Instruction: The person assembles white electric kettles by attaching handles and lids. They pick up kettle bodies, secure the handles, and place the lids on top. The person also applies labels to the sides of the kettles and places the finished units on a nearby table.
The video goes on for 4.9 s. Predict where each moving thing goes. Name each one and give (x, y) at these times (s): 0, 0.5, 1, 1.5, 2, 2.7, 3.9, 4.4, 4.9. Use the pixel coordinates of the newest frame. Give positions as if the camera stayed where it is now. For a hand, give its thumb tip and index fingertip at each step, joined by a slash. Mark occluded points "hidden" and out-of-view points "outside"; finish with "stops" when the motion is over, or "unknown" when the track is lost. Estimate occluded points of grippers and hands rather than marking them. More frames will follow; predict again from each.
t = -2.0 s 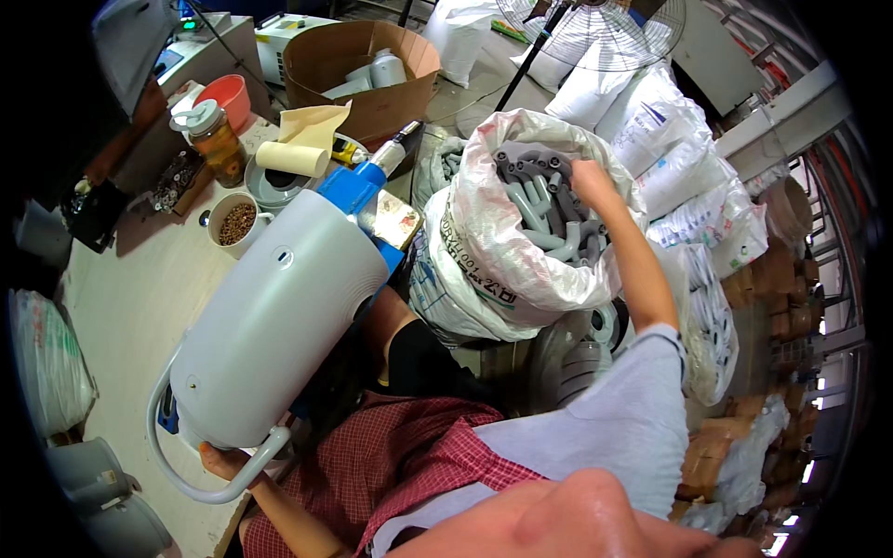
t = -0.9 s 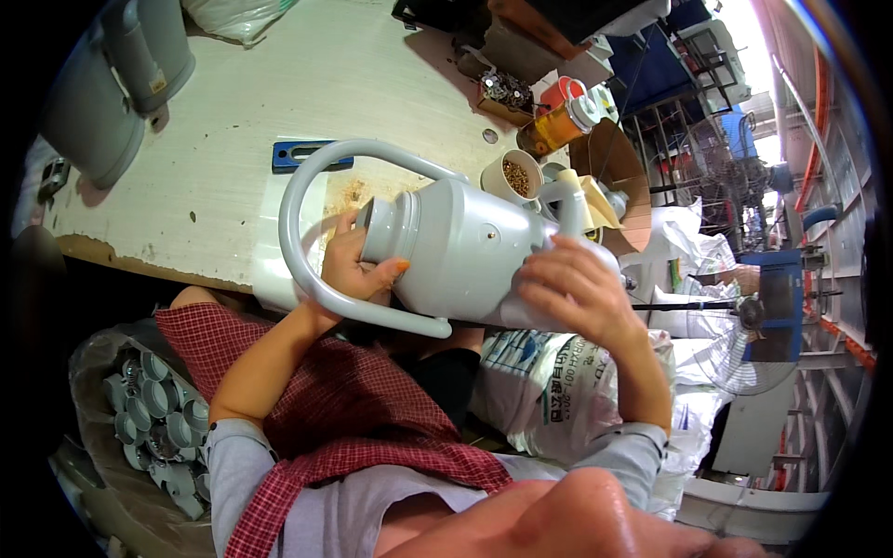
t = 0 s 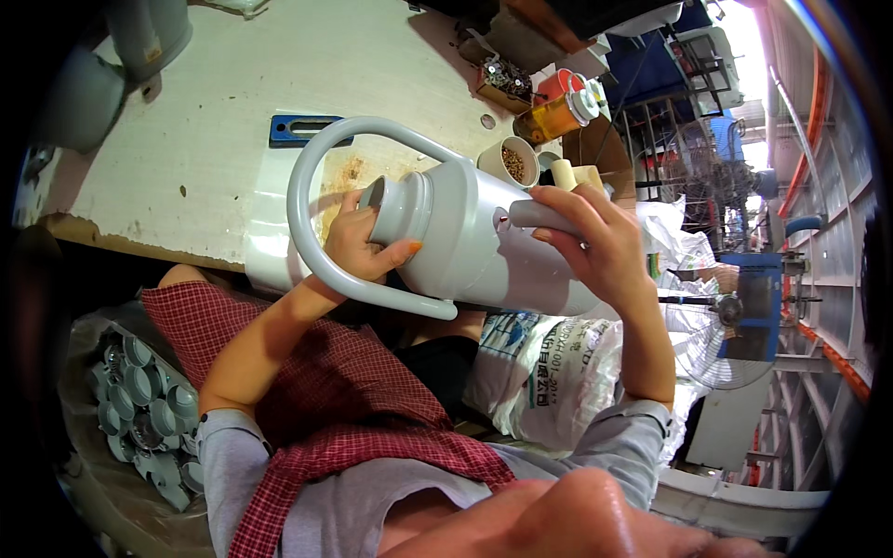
light grey kettle body with carry loop: (481, 244) (476, 238) (481, 248) (385, 222) (276, 260) (288, 276) (244, 282) (270, 306) (287, 288)
grey curved side handle: (544, 215) (530, 221) (532, 219) (390, 109) (162, 150) (216, 167) (136, 163) (201, 206) (214, 188)
left hand: (417, 250)/(407, 219) (422, 258)/(402, 227) (430, 258)/(407, 228) (175, 219)/(208, 202) (107, 335)/(131, 296) (110, 334)/(131, 300) (84, 353)/(98, 310) (99, 350)/(119, 309) (104, 332)/(132, 293)
right hand: (539, 234)/(540, 195) (527, 240)/(523, 204) (524, 235)/(525, 198) (595, 228)/(632, 203) (494, 274)/(494, 268) (493, 230)/(495, 220) (501, 245)/(507, 229) (462, 273)/(461, 264) (504, 222)/(510, 210)

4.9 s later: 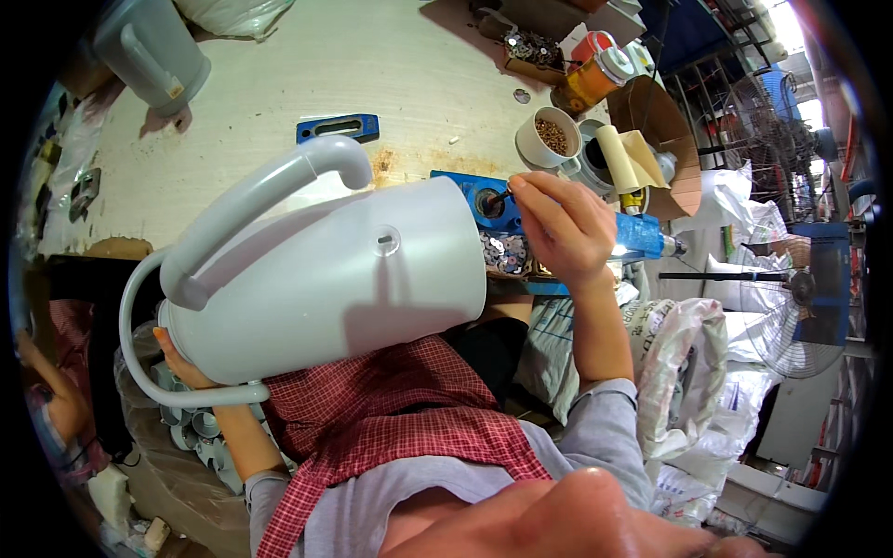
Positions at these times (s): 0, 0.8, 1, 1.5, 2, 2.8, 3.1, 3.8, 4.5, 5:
light grey kettle body with carry loop: (328, 282) (412, 220) (415, 225) (395, 234) (397, 240) (314, 192) (303, 168) (290, 325) (346, 367) (274, 421)
grey curved side handle: (248, 198) (369, 137) (379, 144) (401, 141) (404, 147) (402, 152) (261, 69) (197, 281) (264, 276) (344, 494)
round grey kettle base cap: hidden hidden hidden hidden hidden hidden hidden (551, 407) (496, 340) (404, 328)
left hand: (155, 331)/(182, 297) (203, 240)/(237, 210) (213, 241)/(252, 220) (198, 240)/(238, 237) (204, 232)/(239, 222) (201, 224)/(217, 215) (188, 231)/(202, 218) (171, 380)/(179, 345) (192, 387)/(217, 368) (161, 487)/(165, 450)
right hand: (524, 195)/(521, 179) (559, 246)/(574, 222) (554, 250)/(571, 225) (514, 162)/(514, 98) (516, 200)/(509, 146) (472, 178)/(485, 132) (585, 400)/(589, 400) (556, 432)/(573, 390) (477, 416)/(494, 345) (402, 323)/(386, 321)

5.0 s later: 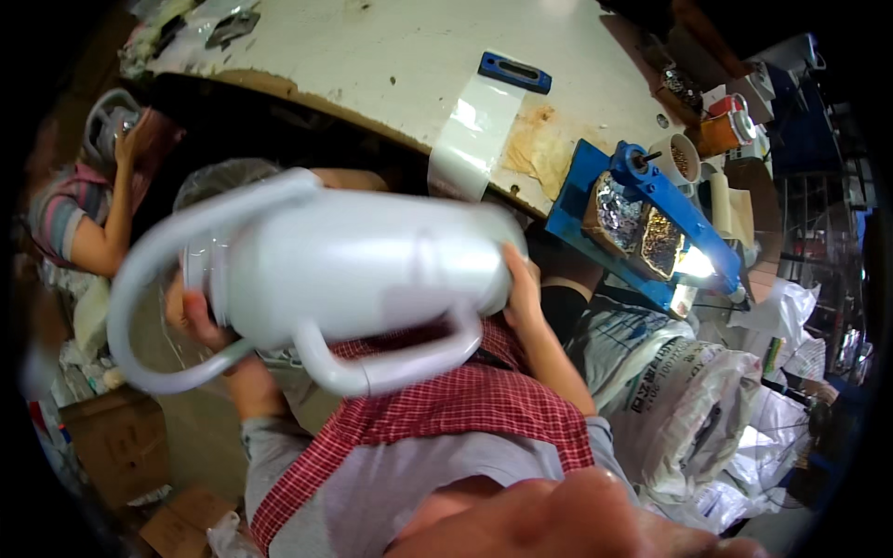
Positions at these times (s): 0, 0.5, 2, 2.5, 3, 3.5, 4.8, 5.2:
light grey kettle body with carry loop: (356, 268) (347, 250) (386, 236) (392, 233) (394, 234) (357, 211) outside outside
grey curved side handle: (391, 370) (351, 302) (425, 199) (431, 199) (430, 197) (375, 212) hidden hidden
round grey kettle base cap: (505, 254) (446, 347) (455, 342) (459, 342) (457, 342) (453, 314) hidden hidden
small barcode sticker: hidden hidden (454, 316) (463, 319) (454, 313) (441, 295) hidden hidden
blue slotted metal block: (515, 73) (515, 73) (515, 73) (515, 73) (515, 73) (515, 73) (527, 67) (538, 72)
left hand: (189, 267)/(219, 240) (259, 133)/(263, 169) (327, 99)/(337, 112) (330, 101)/(339, 113) (329, 101)/(338, 107) (273, 82)/(286, 86) (461, 146)/(476, 128) (457, 168)/(464, 154)
right hand: (508, 245)/(490, 243) (464, 216)/(476, 200) (447, 312)/(455, 279) (456, 313)/(463, 272) (446, 311)/(456, 270) (483, 311)/(503, 251) (530, 85)/(543, 68) (490, 182)/(497, 160)

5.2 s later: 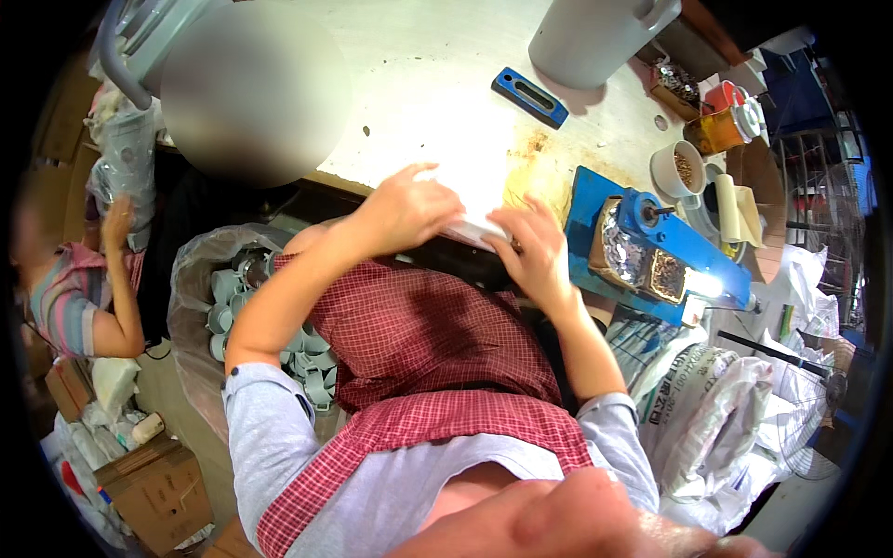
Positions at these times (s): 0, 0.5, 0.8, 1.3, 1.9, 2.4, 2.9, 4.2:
light grey kettle body with carry loop: (593, 35) (593, 35) (593, 35) (593, 35) (593, 35) (593, 35) (578, 79) (506, 314)
blue slotted metal block: (530, 98) (530, 98) (530, 98) (530, 98) (522, 84) (484, 103) stops
white strip of barcode labels: (467, 195) (479, 315) (463, 308) (483, 296) (452, 193) (458, 196) (477, 171) (477, 171)
yellowish stained rag: (534, 184) (534, 184) (527, 194) (486, 187) (538, 184) stops
left hand: (454, 227)/(460, 210) (473, 339)/(482, 325) (452, 346)/(466, 333) (460, 308)/(475, 299) (447, 183)/(455, 190) (433, 206)/(432, 197) (277, 104)/(308, 68) (474, 210)/(475, 178)
right hand: (490, 240)/(496, 218) (551, 333)/(556, 322) (496, 214)/(525, 175) (469, 254)/(471, 194) (515, 96)/(535, 75) (501, 47)/(545, 6) unknown

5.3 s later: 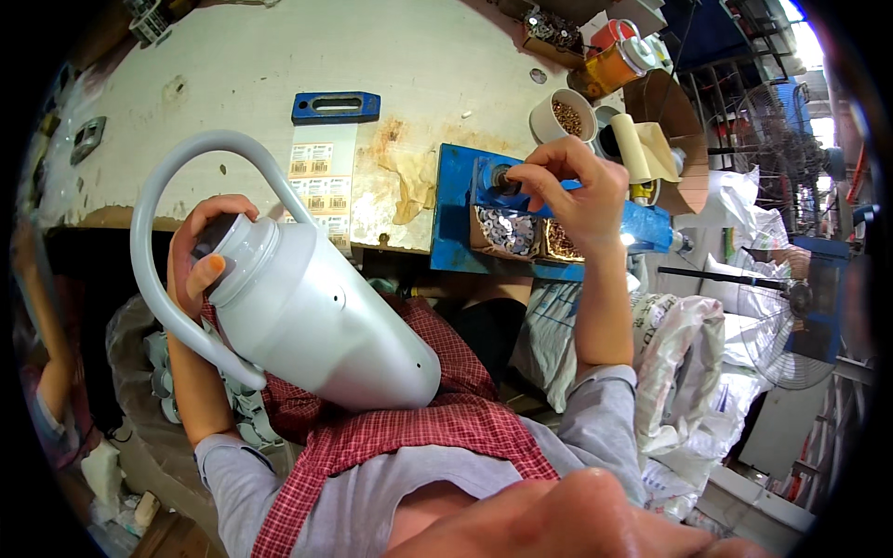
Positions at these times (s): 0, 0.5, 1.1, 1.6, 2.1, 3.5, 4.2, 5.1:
light grey kettle body with carry loop: (324, 318) (338, 333) (322, 335) (289, 278) (432, 185) (505, 192) (526, 195) (510, 192)
grey curved side handle: hidden hidden hidden hidden hidden hidden (720, 299) (586, 165)
small brass rivet: (511, 173) (501, 147) (513, 157) (513, 157) (513, 157) (513, 157) hidden hidden
left hand: (220, 262)/(243, 212) (236, 270)/(254, 215) (215, 287)/(203, 291) (114, 287)/(138, 260) (217, 205)/(252, 206) (333, 147)/(365, 150) (361, 174)/(377, 173) (452, 208)/(438, 180)
right hand: (516, 166)/(529, 169) (515, 165)/(529, 158) (515, 227)/(514, 219) (544, 173)/(547, 161) (584, 252)/(584, 237) (683, 367)/(684, 364) (723, 277)/(747, 270) (589, 185)/(605, 140)

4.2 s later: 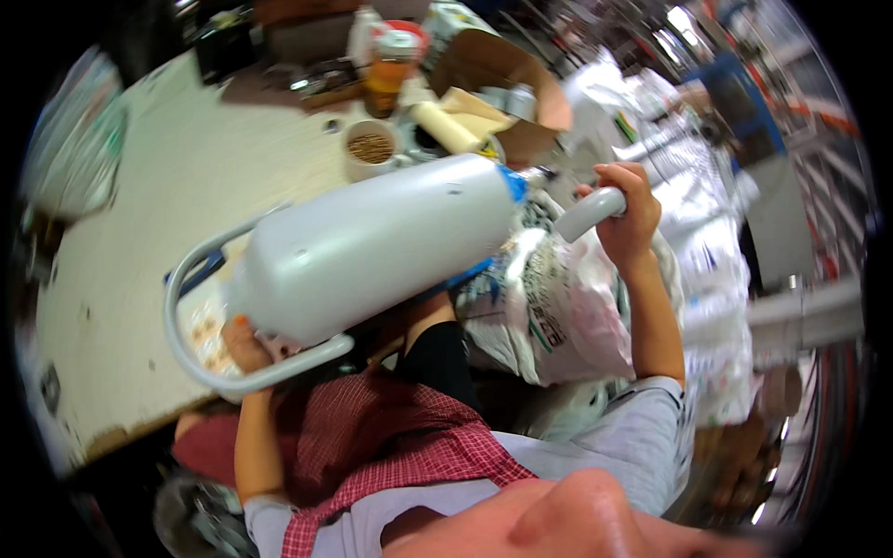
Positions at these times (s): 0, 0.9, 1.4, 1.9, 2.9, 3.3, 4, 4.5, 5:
light grey kettle body with carry loop: (370, 244) (327, 269) (321, 265) (328, 271) (250, 381) stops
grey curved side handle: (592, 212) (352, 213) (358, 220) (354, 215) (172, 347) (166, 345) (158, 343) (150, 353) (154, 346)
small brass rivet: hidden hidden hidden hidden hidden (398, 263) (296, 264) (305, 256) (305, 256)
left hand: (237, 317)/(251, 305) (296, 310)/(281, 292) (303, 317)/(281, 298) (294, 314)/(282, 299) (161, 492)/(168, 461) (168, 501)/(172, 471) stops
right hand: (583, 189)/(598, 167) (368, 226)/(347, 183) (374, 227)/(350, 188) (365, 228)/(348, 191) (420, 246)/(416, 236) (408, 257)/(407, 253) (307, 252)/(322, 239) (389, 291)/(380, 285) (383, 279)/(372, 276)

